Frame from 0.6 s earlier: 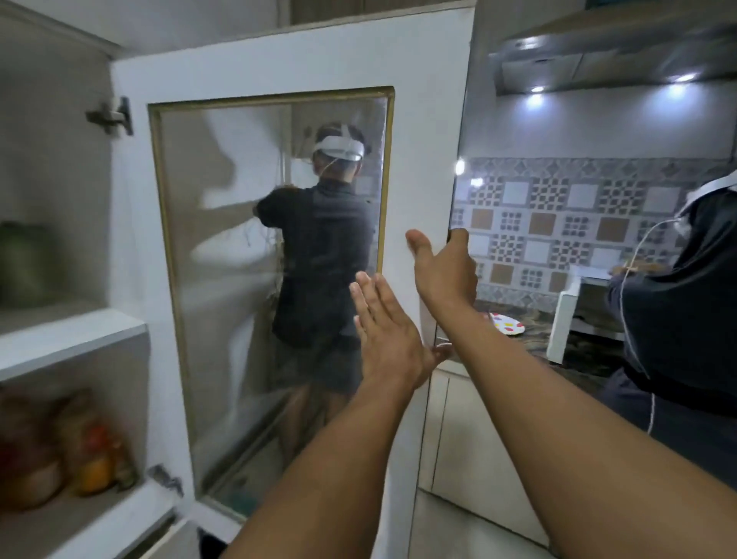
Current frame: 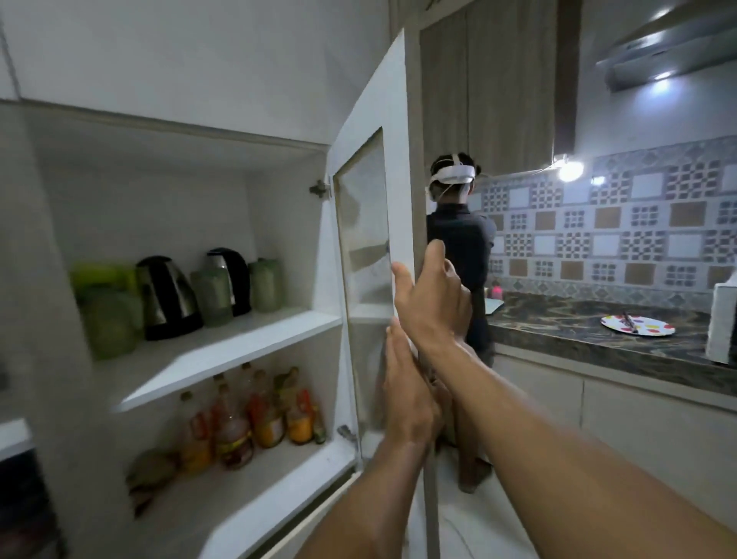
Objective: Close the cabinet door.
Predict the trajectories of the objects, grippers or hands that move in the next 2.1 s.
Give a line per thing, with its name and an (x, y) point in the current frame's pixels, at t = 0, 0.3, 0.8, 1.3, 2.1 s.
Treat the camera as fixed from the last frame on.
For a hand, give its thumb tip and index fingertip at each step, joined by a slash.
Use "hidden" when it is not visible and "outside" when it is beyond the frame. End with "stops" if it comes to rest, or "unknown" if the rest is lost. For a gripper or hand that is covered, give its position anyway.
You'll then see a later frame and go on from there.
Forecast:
wood-framed glass cabinet door: (368, 300) (279, 342) (248, 326) (267, 301) (234, 294)
left hand: (419, 336)/(416, 316) (264, 373)/(285, 377) (167, 384)/(154, 371) (148, 372)/(123, 366) (138, 353)/(43, 315)
right hand: (399, 259)/(423, 259) (235, 287)/(259, 273) (99, 302)/(152, 272) (85, 304)/(122, 274) (110, 293)/(126, 263)

